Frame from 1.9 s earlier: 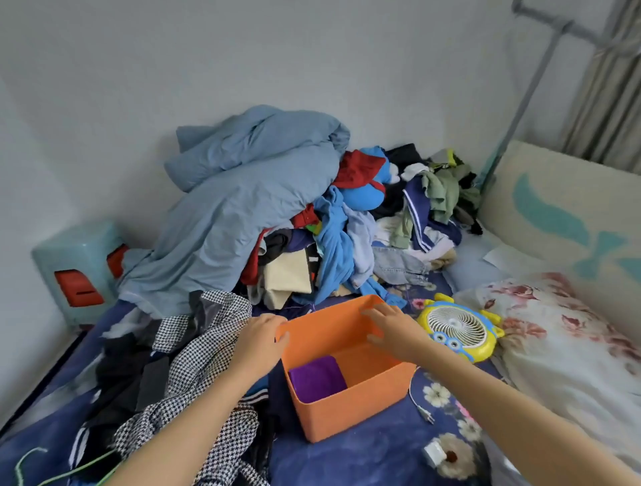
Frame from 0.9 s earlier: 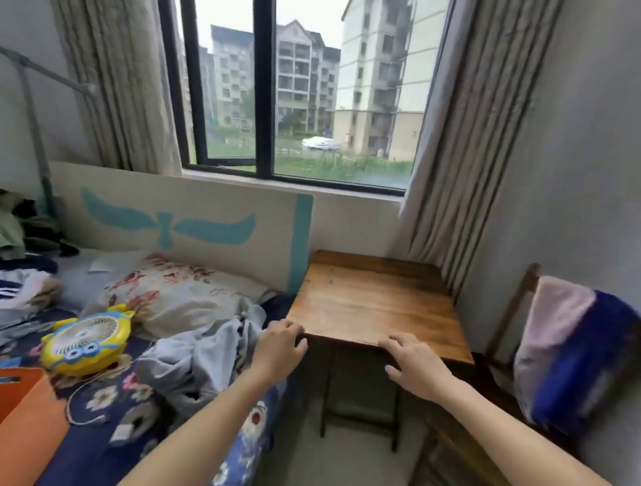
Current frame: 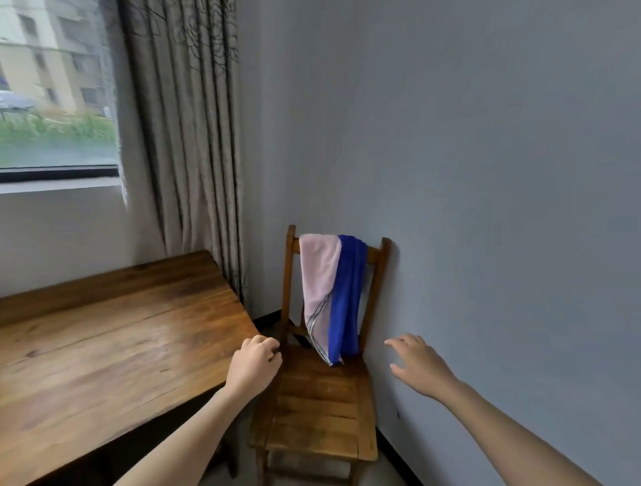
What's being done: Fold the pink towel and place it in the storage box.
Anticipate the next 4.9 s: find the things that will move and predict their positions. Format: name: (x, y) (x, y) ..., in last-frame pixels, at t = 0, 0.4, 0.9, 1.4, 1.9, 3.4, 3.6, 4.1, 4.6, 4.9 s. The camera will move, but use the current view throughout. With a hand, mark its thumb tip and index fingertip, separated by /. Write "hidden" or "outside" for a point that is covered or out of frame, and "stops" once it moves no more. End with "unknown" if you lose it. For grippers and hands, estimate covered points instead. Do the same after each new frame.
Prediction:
pink towel with striped edges: (319, 286) (319, 286) (319, 286) (319, 286) (318, 280) (321, 256) (324, 277) (316, 330) (299, 352) (326, 349)
left hand: (279, 345)/(281, 336) (305, 327)/(305, 321) (312, 277)/(308, 272) (295, 254)/(292, 249) (297, 253)/(291, 250) (296, 222)/(309, 247) (308, 237)/(311, 246) (328, 255)/(328, 249) (301, 285)/(314, 277) (324, 285)/(326, 279)
right hand: (390, 357)/(382, 333) (383, 342)/(376, 324) (360, 280)/(354, 270) (333, 244)/(328, 239) (322, 242)/(319, 236) (335, 213)/(332, 212) (336, 233)/(332, 232) (339, 279)/(336, 276) (328, 288)/(324, 278) (323, 275)/(323, 281)

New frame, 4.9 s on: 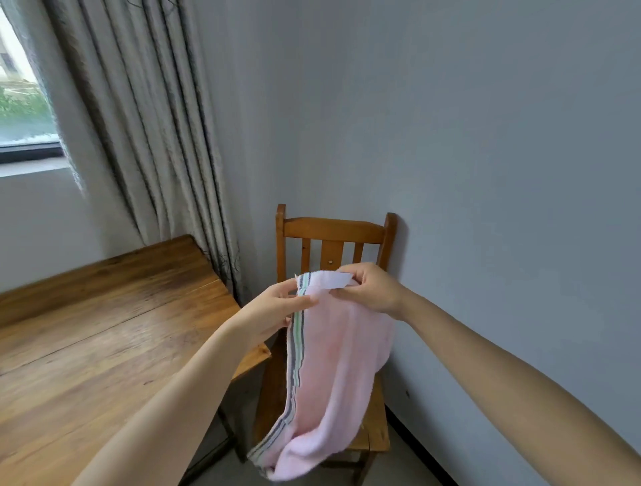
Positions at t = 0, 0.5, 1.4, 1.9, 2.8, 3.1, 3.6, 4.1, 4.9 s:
pink towel with striped edges: (330, 366) (395, 379) (348, 352) (334, 357) (364, 317) (360, 425) (355, 432) (339, 431) (346, 452)
left hand: (323, 298)/(326, 286) (368, 300)/(365, 285) (335, 254)/(339, 260) (277, 263)/(280, 263) (300, 311)/(289, 288) (295, 425)/(294, 410) (301, 436)/(297, 431) (281, 410)/(281, 410) (289, 421)/(279, 421)
right hand: (322, 286)/(322, 290) (361, 300)/(373, 303) (389, 325)/(394, 322) (417, 278)/(420, 275) (454, 259)/(460, 266) (439, 368)/(446, 370) (416, 392)/(418, 394) (379, 385)/(382, 386) (376, 396)/(382, 397)

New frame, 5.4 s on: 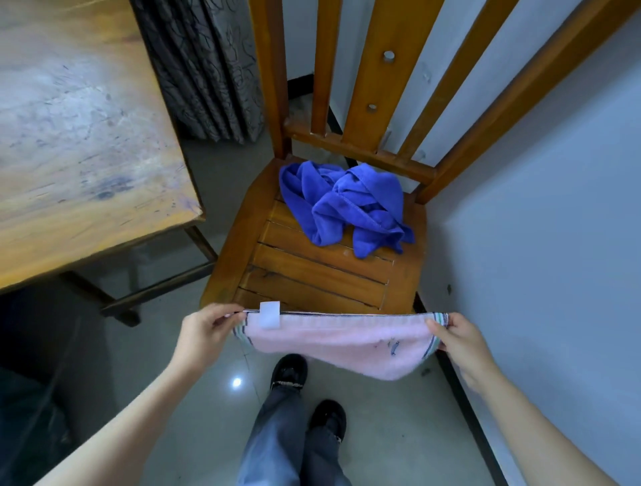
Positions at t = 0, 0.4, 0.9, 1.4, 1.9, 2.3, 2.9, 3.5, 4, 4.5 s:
pink towel with striped edges: (340, 341) (358, 405) (398, 298) (364, 319) (339, 358) (331, 342) (336, 330) (335, 327) (334, 329) (351, 332)
left hand: (239, 319)/(242, 314) (167, 356)/(178, 349) (63, 227)/(66, 215) (128, 163)/(120, 134) (177, 389)/(186, 373) (224, 347)/(228, 338) (253, 276)/(251, 265) (291, 336)/(300, 299) (287, 346)/(296, 309) (301, 338)/(303, 307)
right hand: (424, 319)/(427, 325) (535, 376)/(540, 373) outside (622, 238)/outside (478, 418)/(503, 417) (428, 369)/(428, 363) (429, 307)/(428, 301) (387, 336)/(386, 320) (406, 352)/(407, 351) (392, 327)/(401, 330)

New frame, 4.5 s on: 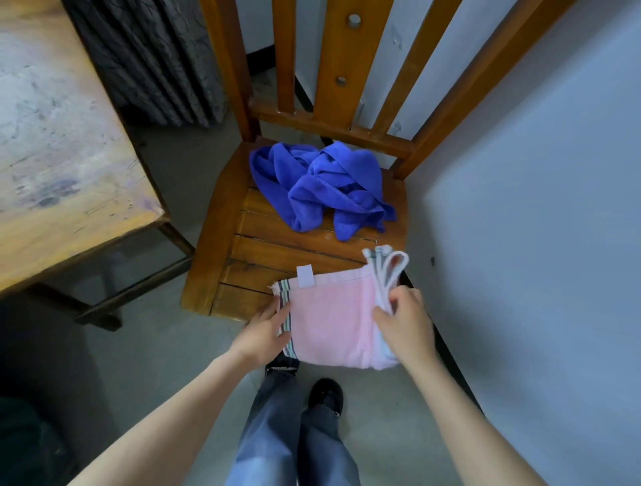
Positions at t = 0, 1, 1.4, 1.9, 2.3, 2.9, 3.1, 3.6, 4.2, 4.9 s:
pink towel with striped edges: (339, 316) (322, 315) (322, 316) (337, 305) (355, 267) hidden hidden hidden hidden hidden
left hand: (289, 326)/(289, 295) (303, 345)/(317, 321) (307, 403)/(310, 336) (318, 340)/(325, 317) (320, 337)/(339, 294) unknown
right hand: (378, 307)/(386, 309) (343, 394)/(336, 325) (359, 375)/(336, 329) (373, 342)/(345, 322) (418, 318)/(378, 293) unknown

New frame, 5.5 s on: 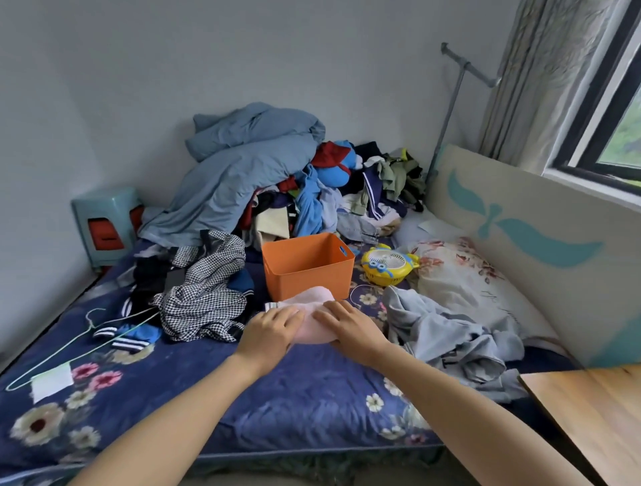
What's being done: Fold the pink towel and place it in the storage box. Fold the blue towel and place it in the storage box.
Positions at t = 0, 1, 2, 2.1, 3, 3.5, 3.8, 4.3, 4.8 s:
pink towel with striped edges: (306, 313) (291, 271) (301, 241) (299, 243) (287, 269) (287, 269) (287, 269) (287, 269) hidden
left hand: (289, 330)/(297, 312) (282, 306)/(290, 278) (287, 262)/(296, 251) (286, 263)/(294, 252) (283, 266)/(283, 269) (285, 242)/(283, 243) (308, 232)/(307, 234) (375, 261)/(376, 261) (492, 401)/(497, 397)
right hand: (335, 343)/(316, 315) (315, 296)/(298, 276) (314, 249)/(307, 243) (313, 253)/(306, 250) (311, 264)/(309, 264) (320, 245)/(318, 240) (342, 249)/(340, 242) (420, 289)/(426, 279) outside

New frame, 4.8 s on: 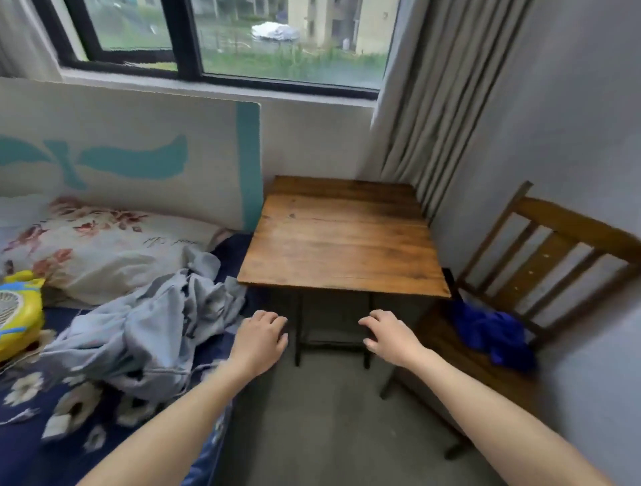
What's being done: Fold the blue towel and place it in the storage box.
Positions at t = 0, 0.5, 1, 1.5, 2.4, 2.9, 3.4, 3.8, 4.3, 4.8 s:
blue towel: (491, 334) (491, 334) (491, 334) (491, 334) (491, 334) (503, 337) (569, 324) (603, 265) (627, 217) (621, 239)
left hand: (284, 340)/(281, 331) (419, 309)/(423, 300) (466, 317)/(468, 314) (509, 320)/(509, 315) (489, 339)/(495, 318) (497, 344)/(494, 343) (540, 295)/(541, 291) (589, 226)/(594, 222) outside outside
right hand: (364, 335)/(359, 315) (509, 370)/(511, 355) (544, 384)/(548, 373) (579, 371)/(577, 362) (529, 359)/(536, 350) (539, 359)/(541, 360) (608, 301)/(607, 301) outside outside outside

